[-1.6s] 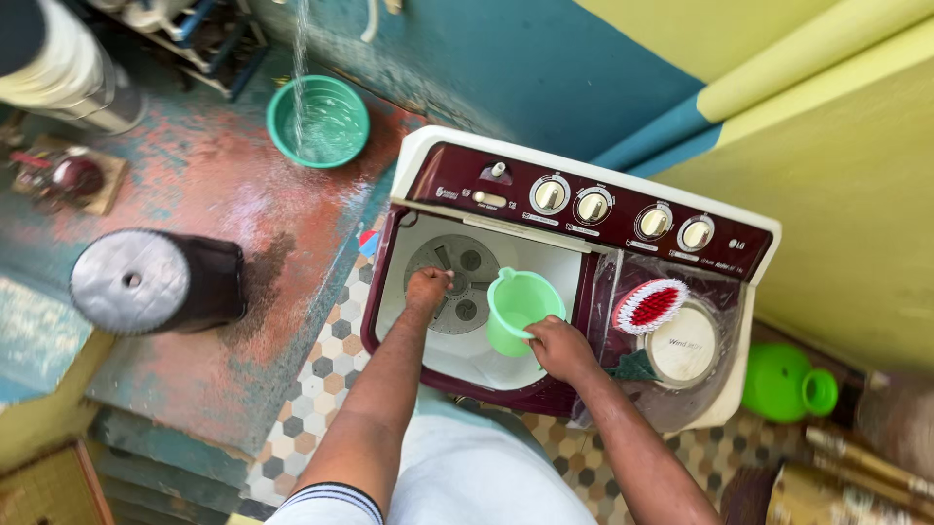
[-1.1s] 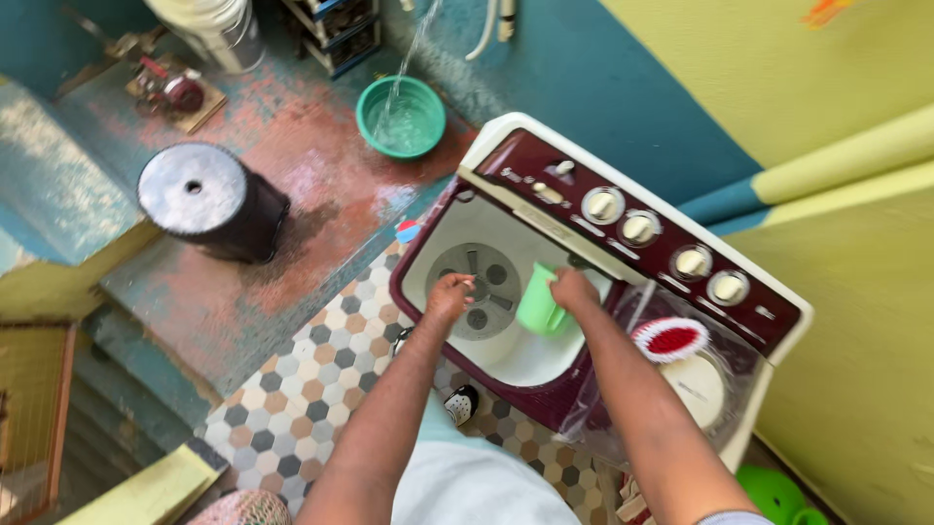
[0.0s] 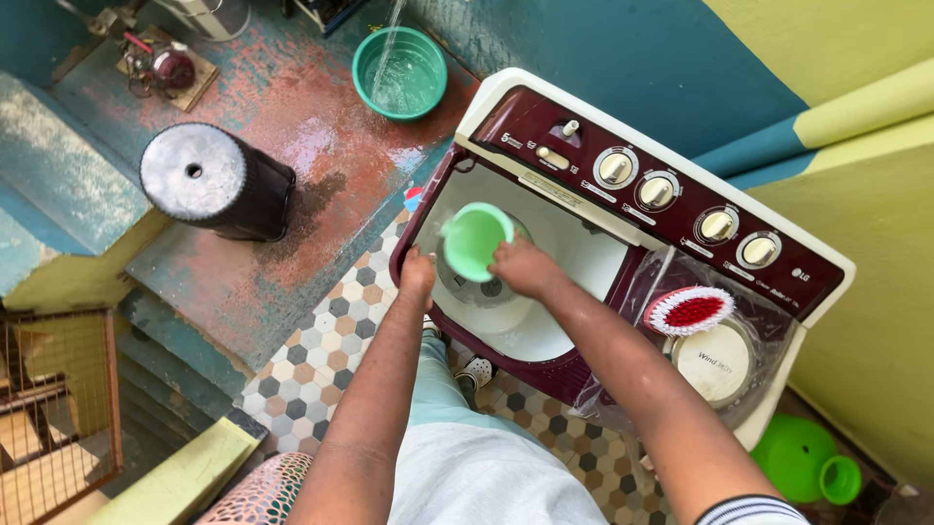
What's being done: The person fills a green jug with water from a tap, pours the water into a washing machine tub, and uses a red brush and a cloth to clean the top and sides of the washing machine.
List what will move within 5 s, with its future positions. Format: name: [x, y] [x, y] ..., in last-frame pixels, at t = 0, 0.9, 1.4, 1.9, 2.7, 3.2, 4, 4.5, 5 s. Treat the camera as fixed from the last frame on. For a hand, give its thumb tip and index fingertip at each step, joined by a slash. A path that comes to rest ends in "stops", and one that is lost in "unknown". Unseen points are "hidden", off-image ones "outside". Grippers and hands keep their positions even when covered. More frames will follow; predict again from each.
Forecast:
light green plastic jug: [477, 242] [504, 250] [562, 224] [566, 259] [555, 293] [635, 281] [529, 211] [504, 196] [502, 198]
left hand: [433, 255]/[422, 245] [459, 262]/[463, 266] [500, 274]/[504, 273] [532, 301]/[535, 300] [515, 231]/[521, 232] [551, 235]/[551, 235] [497, 245]/[495, 208] [474, 226]/[476, 208] [472, 227]/[471, 207]
right hand: [510, 272]/[498, 274] [533, 273]/[525, 269] [582, 255]/[579, 252] [580, 276]/[580, 273] [532, 250]/[520, 246] [647, 229]/[634, 220] [631, 209]/[632, 199] [533, 259]/[526, 245] [499, 255]/[497, 245]

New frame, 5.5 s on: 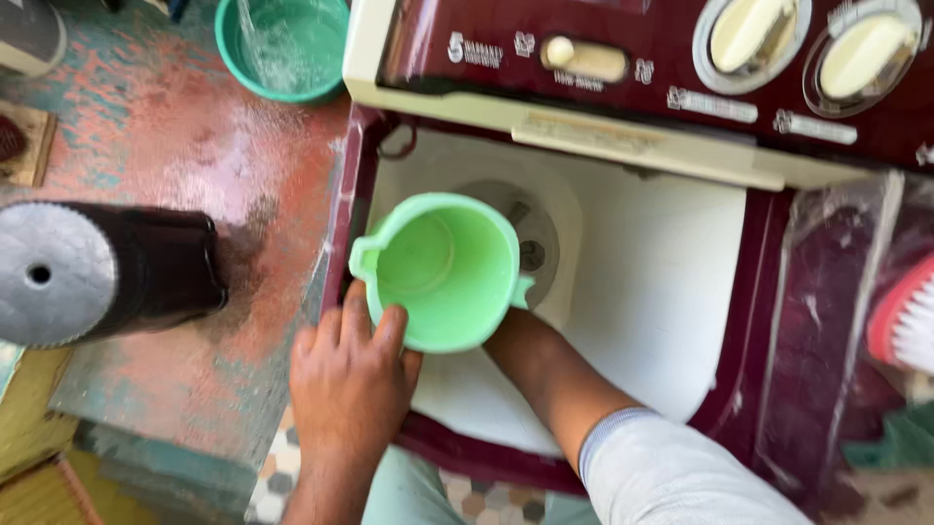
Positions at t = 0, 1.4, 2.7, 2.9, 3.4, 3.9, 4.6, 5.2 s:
light green plastic jug: [441, 273] hidden outside outside outside outside hidden outside
left hand: [406, 343]/[387, 320] [508, 391]/[495, 324] [542, 440]/[574, 413] [527, 454]/[570, 447] outside outside outside outside
right hand: [428, 284]/[423, 276] outside outside outside outside outside unknown

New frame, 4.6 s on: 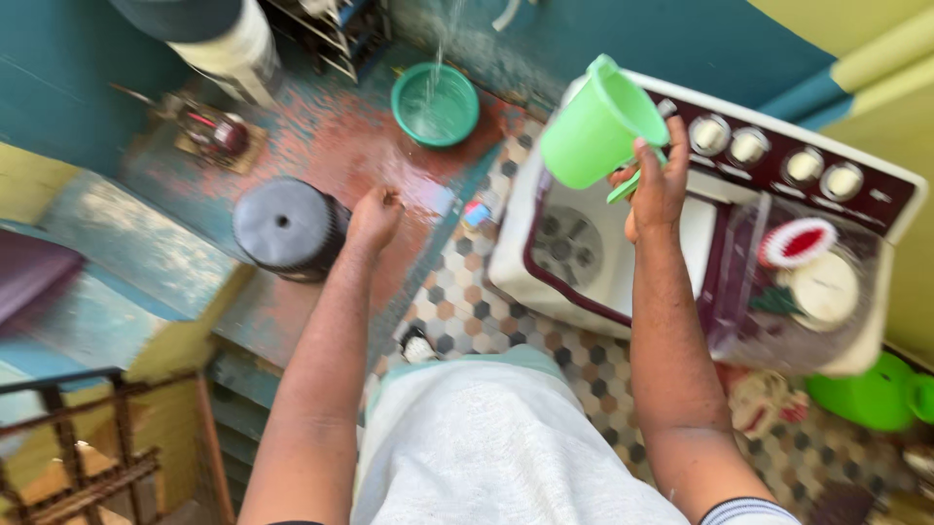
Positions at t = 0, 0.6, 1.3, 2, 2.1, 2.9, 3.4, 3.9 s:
light green plastic jug: [601, 128] [480, 74] [502, 18] outside [463, 6] [467, 1] [468, 27] [461, 57]
left hand: [400, 207]/[395, 196] [372, 105]/[366, 102] outside outside outside outside outside outside
right hand: [640, 144]/[663, 116] [493, 64]/[512, 60] [499, 25]/[509, 24] [447, 7]/[461, 14] [448, 12]/[460, 23] [452, 7]/[466, 18] [452, 35]/[466, 42] [450, 64]/[459, 69]

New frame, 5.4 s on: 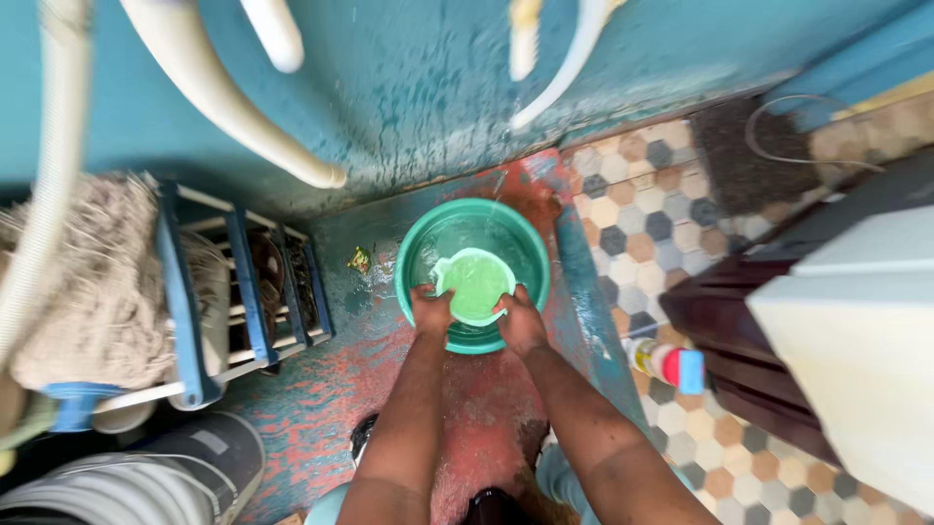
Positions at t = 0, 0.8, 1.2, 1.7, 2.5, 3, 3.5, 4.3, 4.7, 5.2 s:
light green plastic jug: [474, 286] [836, 489] outside hidden hidden hidden hidden outside hidden hidden
left hand: [454, 290]/[434, 288] [754, 434]/[747, 414] outside outside outside outside outside outside outside outside
right hand: [502, 318]/[497, 311] outside outside unknown

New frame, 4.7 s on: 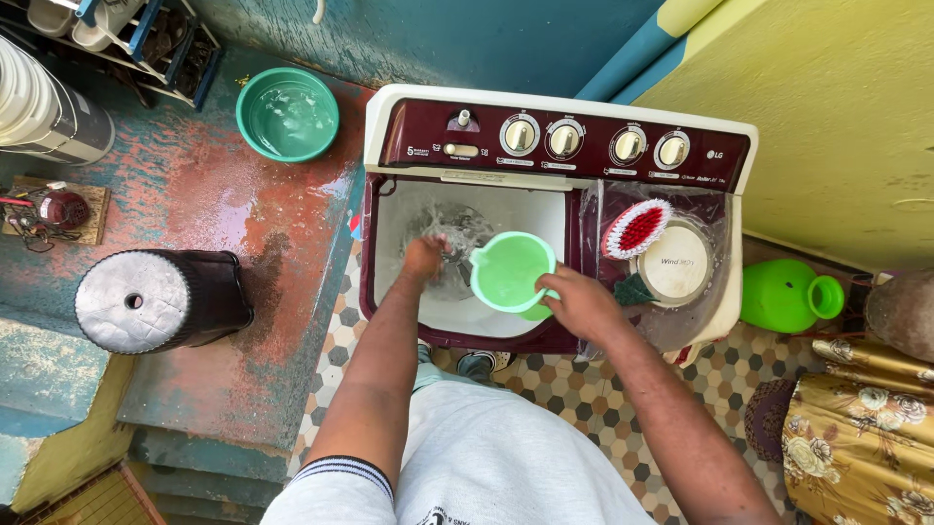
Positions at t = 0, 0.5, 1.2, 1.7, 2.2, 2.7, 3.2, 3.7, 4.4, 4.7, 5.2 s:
light green plastic jug: [514, 273] [529, 285] [608, 246] [542, 218] [544, 199] [516, 243] [520, 259] [687, 151] [503, 267] [511, 279] [500, 255]
left hand: [442, 238]/[446, 254] [464, 273]/[468, 281] [514, 219]/[513, 222] [500, 198]/[492, 199] [462, 222]/[461, 212] [421, 245]/[428, 229] [412, 251]/[420, 237] [420, 172]/[428, 168] [445, 187]/[448, 133] [480, 153]/[458, 113] [479, 182]/[492, 138]
right hand: [542, 303]/[539, 289] [501, 314]/[494, 309] [597, 263]/[575, 250] [549, 253]/[540, 233] [567, 233]/[563, 210] [534, 263]/[529, 243] [555, 281]/[544, 278] [701, 218]/[678, 203] [540, 296]/[529, 294] [548, 307]/[539, 307] [535, 280]/[532, 280]

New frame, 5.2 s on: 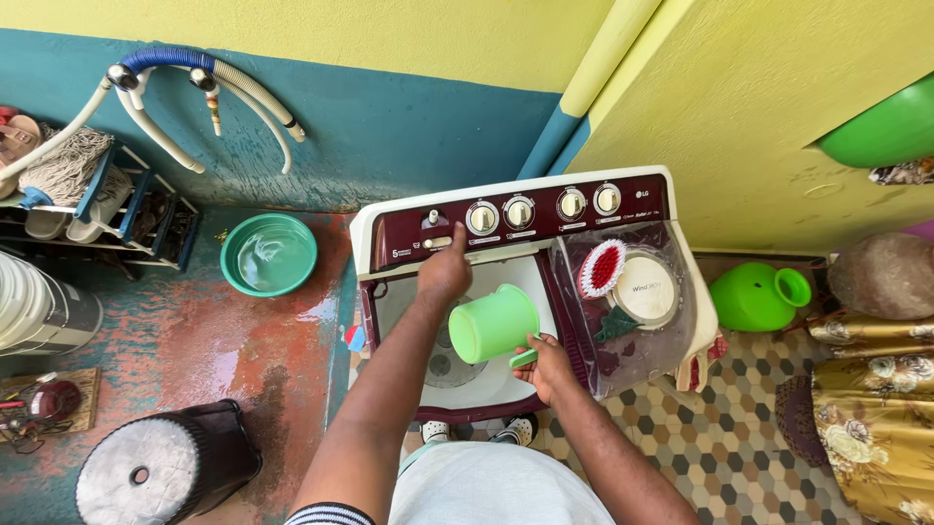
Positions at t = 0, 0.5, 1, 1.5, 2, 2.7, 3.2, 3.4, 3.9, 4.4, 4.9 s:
light green plastic jug: [493, 324] [499, 336] [540, 311] [547, 361] [555, 367] [478, 425] [273, 457] [255, 458] [205, 435] [158, 351] [111, 228]
left hand: [458, 265]/[459, 227] [417, 260]/[422, 217] [414, 308]/[408, 300] [433, 414]/[413, 411] [423, 487]/[393, 476] [488, 490]/[466, 467] [298, 495]/[264, 493] [252, 503]/[237, 493] [219, 483]/[205, 463] [151, 394]/[136, 368] [101, 260]/[86, 250]
right hand: [531, 336]/[529, 337] [535, 342]/[536, 342] [573, 311]/[578, 295] [568, 375]/[568, 361] [576, 387]/[576, 374] [564, 433]/[550, 403] [522, 388]/[518, 366] [454, 404]/[453, 386] [266, 476]/[237, 427] [208, 346]/[183, 336] [152, 222]/[126, 212]

